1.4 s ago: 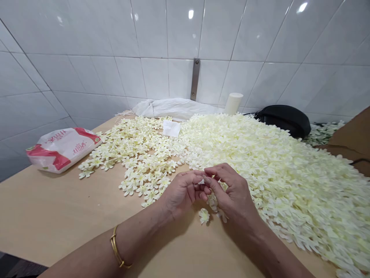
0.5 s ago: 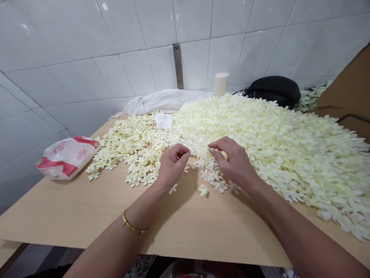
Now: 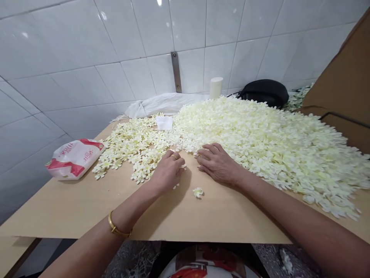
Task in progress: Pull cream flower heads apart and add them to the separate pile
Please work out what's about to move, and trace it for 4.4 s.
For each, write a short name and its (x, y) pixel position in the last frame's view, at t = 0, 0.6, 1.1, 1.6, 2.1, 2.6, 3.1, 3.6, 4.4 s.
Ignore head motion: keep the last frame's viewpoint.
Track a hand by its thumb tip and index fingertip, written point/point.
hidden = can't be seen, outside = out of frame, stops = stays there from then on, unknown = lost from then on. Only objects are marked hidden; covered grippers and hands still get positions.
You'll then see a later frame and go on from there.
cream flower head: (198, 193) (209, 169) (217, 167) (220, 166) (220, 168) (220, 170) (200, 169) (183, 168) (183, 168)
left hand: (181, 167)/(184, 170) (209, 173)/(206, 173) (217, 166)/(212, 169) (219, 163)/(217, 174) (219, 167)/(215, 172) (216, 166)/(213, 172) (203, 154)/(201, 161) (175, 160)/(173, 166) (237, 171)/(241, 174)
right hand: (200, 166)/(199, 162) (216, 168)/(213, 171) (220, 163)/(221, 174) (220, 162)/(226, 172) (223, 159)/(227, 176) (217, 163)/(220, 172) (232, 149)/(248, 169) (242, 158)/(251, 173) (239, 170)/(239, 179)

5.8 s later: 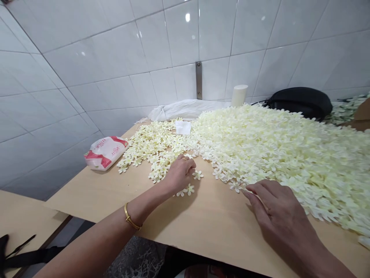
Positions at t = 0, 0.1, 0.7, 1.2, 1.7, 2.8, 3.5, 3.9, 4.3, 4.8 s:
six-petal cream flower head: hidden hidden hidden (249, 186) (256, 199) (249, 201) (250, 210) (244, 196) (245, 202) (253, 203)
left hand: (190, 169)/(195, 174) (187, 167)/(192, 171) (234, 187)/(229, 185) (213, 183)/(210, 194) (251, 190)/(246, 208) (252, 205)/(246, 206) (254, 211)/(245, 213) (243, 202)/(240, 212) (256, 206)/(248, 202) (249, 197)/(243, 211)
right hand: (248, 192)/(244, 194) (246, 194)/(242, 197) (235, 203)/(218, 189) (252, 180)/(254, 190) (260, 192)/(256, 209) (260, 194)/(249, 201) (256, 215)/(248, 210) (251, 203)/(246, 204) (252, 200)/(243, 198) (256, 197)/(259, 213)

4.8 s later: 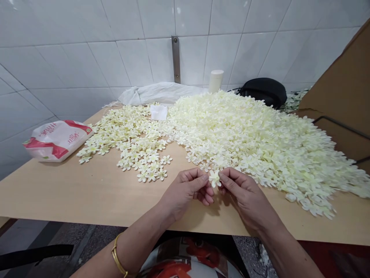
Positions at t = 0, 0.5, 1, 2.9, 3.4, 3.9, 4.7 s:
six-petal cream flower head: (215, 178) (210, 179) (213, 183) (231, 227) (233, 218) (220, 221) (211, 181)
left hand: (212, 174)/(207, 186) (213, 175)/(205, 184) (213, 177)/(205, 190) (237, 219)/(234, 230) (231, 213)/(228, 230) (229, 208)/(212, 220) (211, 179)/(210, 191)
right hand: (219, 174)/(220, 187) (216, 176)/(213, 182) (214, 188)/(209, 175) (238, 238)/(226, 235) (244, 222)/(222, 199) (215, 218)/(208, 216) (213, 187)/(206, 177)

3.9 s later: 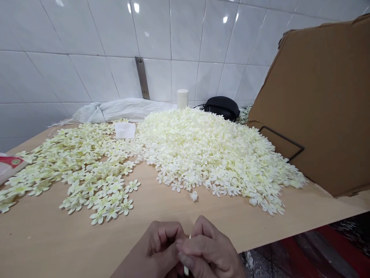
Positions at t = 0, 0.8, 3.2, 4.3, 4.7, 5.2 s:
six-petal cream flower head: (187, 259) (179, 207) (179, 182) (168, 173) (167, 176) (171, 177)
left hand: (195, 238)/(181, 257) (178, 205)/(178, 219) (176, 163)/(177, 178) (170, 174)/(167, 173) (167, 172)/(165, 173) (173, 176)/(170, 180)
right hand: (182, 257)/(173, 257) (181, 213)/(174, 203) unknown

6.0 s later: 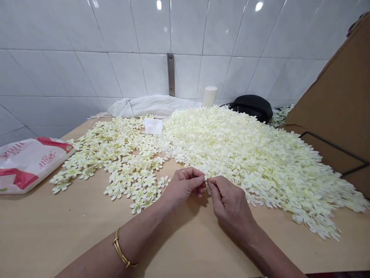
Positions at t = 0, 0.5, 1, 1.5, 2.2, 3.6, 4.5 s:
six-petal cream flower head: (206, 182) (204, 185) (205, 210) stops
white flower with yellow centre: hidden (217, 175) (211, 180) (210, 184) (206, 180) (209, 183) (208, 184)
left hand: (209, 178)/(204, 180) (199, 190)/(200, 192) (209, 182)/(206, 177) (212, 186)/(206, 186) (209, 181)/(202, 184) (207, 189)/(206, 182) (207, 177)/(203, 180)
right hand: (212, 184)/(208, 193) (218, 179)/(218, 187) (214, 185)/(217, 195) (209, 182)/(210, 196) (207, 180)/(210, 192) (218, 178)/(218, 195) (214, 190)/(211, 197)

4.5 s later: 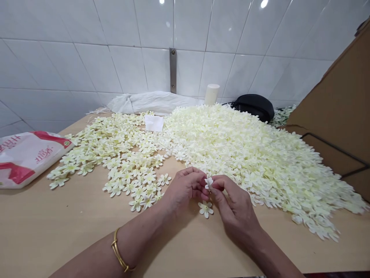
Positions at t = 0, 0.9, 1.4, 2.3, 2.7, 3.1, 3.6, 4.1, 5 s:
white flower with yellow centre: hidden hidden hidden hidden (219, 185) (213, 181) (195, 166) hidden hidden
left hand: (208, 176)/(204, 178) (204, 171)/(200, 174) (209, 176)/(205, 176) (215, 188)/(216, 193) (221, 186)/(219, 188) (211, 180)/(206, 180) (194, 165)/(191, 165) (204, 174)/(203, 177) (204, 165)/(203, 179)
right hand: (215, 189)/(211, 195) (217, 193)/(216, 203) (242, 169)/(236, 166) (242, 168)/(255, 191) (223, 180)/(232, 200) (222, 177)/(228, 198) (241, 201)/(239, 207) (211, 179)/(211, 180) (207, 167)/(218, 185)

